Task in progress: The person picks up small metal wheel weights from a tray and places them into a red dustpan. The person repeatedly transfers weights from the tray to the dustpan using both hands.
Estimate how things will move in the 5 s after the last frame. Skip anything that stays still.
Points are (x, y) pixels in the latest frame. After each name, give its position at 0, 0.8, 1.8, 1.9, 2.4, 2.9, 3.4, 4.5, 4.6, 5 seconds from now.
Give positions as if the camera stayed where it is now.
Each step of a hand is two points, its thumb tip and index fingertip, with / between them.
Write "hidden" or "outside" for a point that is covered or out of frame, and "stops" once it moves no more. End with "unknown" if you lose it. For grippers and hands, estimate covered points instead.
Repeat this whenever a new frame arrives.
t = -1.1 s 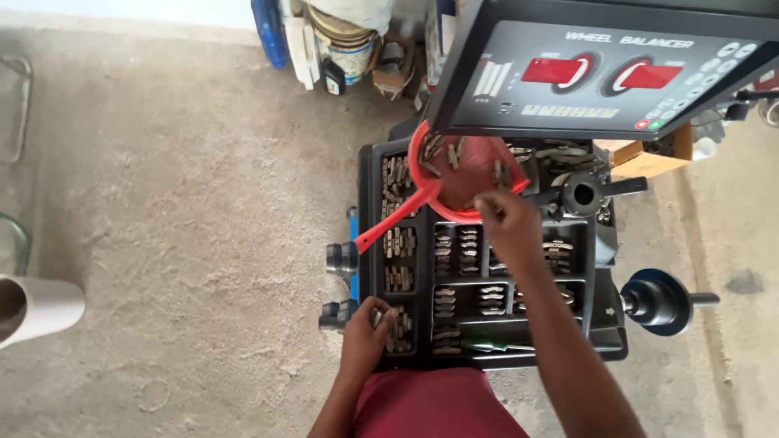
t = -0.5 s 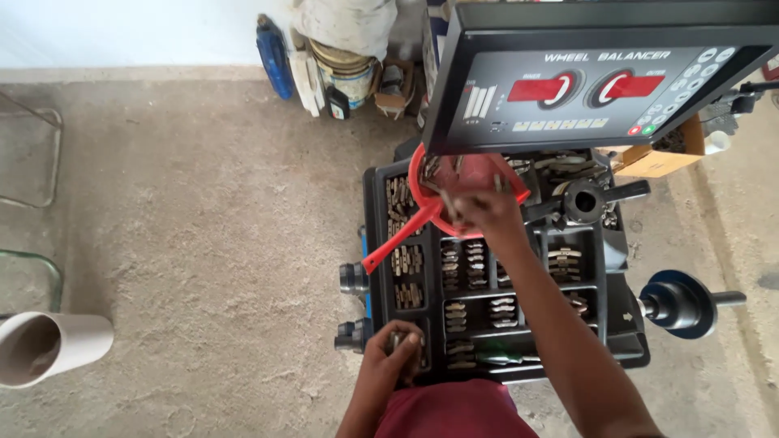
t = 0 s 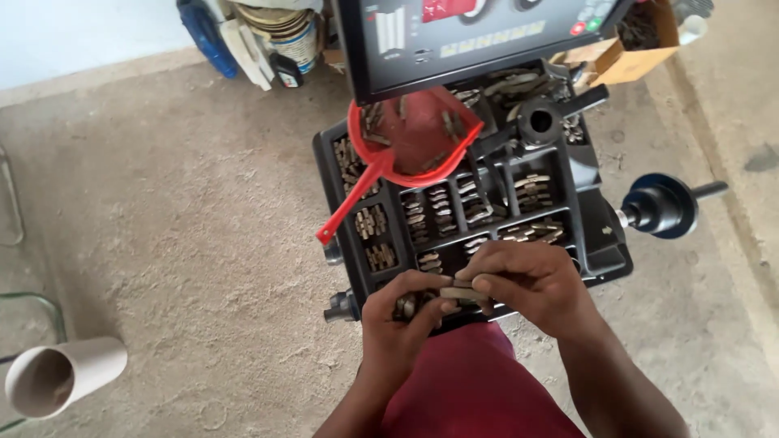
handful of small metal wheel weights: (407, 307) (376, 318) (347, 314) (347, 312) (351, 300) (368, 296) (379, 321) (378, 325) (373, 319) (346, 319)
grey clip-on wheel weights: (463, 293) (411, 312) hidden hidden hidden hidden hidden hidden hidden hidden
grey clip-on wheel weights: hidden hidden hidden hidden hidden (426, 241) (437, 297) (414, 326) (402, 308) hidden
left hand: (449, 303)/(445, 281) (401, 311)/(405, 299) (361, 304)/(363, 292) (361, 306)/(363, 292) (368, 291)/(372, 280) (393, 288)/(393, 271) (422, 309)/(416, 293) (404, 323)/(409, 313) (394, 314)/(398, 303) (361, 309)/(366, 298)
right hand: (480, 281)/(468, 275) (426, 313)/(408, 295) (374, 255)/(374, 251) (374, 257)/(373, 249) (398, 110)/(405, 89) (441, 232)/(434, 244) (467, 293)/(447, 292) (423, 326)/(415, 314) (410, 312)/(407, 298) (386, 265)/(383, 251)

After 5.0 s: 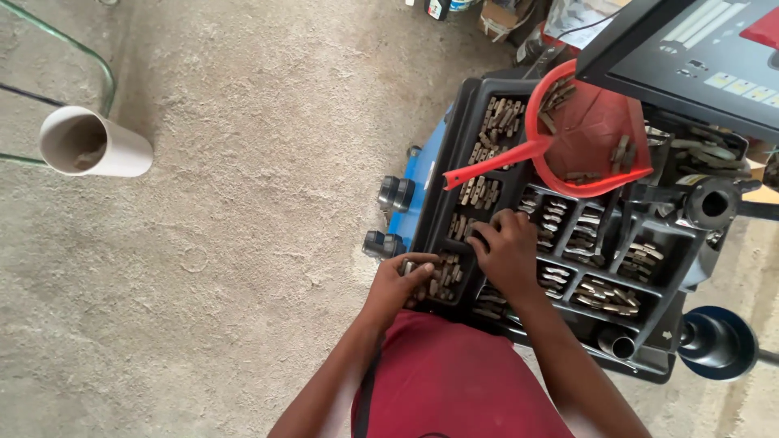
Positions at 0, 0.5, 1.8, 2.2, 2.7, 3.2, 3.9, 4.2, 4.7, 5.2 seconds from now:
handful of small metal wheel weights: (409, 268) (407, 268) (411, 266) (403, 267) (389, 265) (541, 241) (575, 256) (540, 261) (438, 272) (408, 256)
grey clip-on wheel weights: hidden hidden hidden (551, 133) (570, 151) (624, 233) (643, 257) (591, 276) (470, 284) hidden
left hand: (430, 267)/(436, 259) (427, 267)/(433, 259) (430, 261)/(437, 258) (422, 262)/(429, 260) (410, 259)/(415, 256) (580, 252)/(585, 240) (627, 267)/(633, 242) (575, 274)/(583, 258) (463, 279)/(467, 269) (432, 257)/(435, 245)
right hand: (471, 241)/(477, 227) (470, 239)/(476, 226) (579, 182)/(582, 174) (554, 145)/(564, 142) (577, 158)/(574, 149) (617, 244)/(642, 220) (630, 263)/(656, 247) (606, 292)/(596, 260) (478, 292)/(477, 276) (466, 237)/(468, 223)

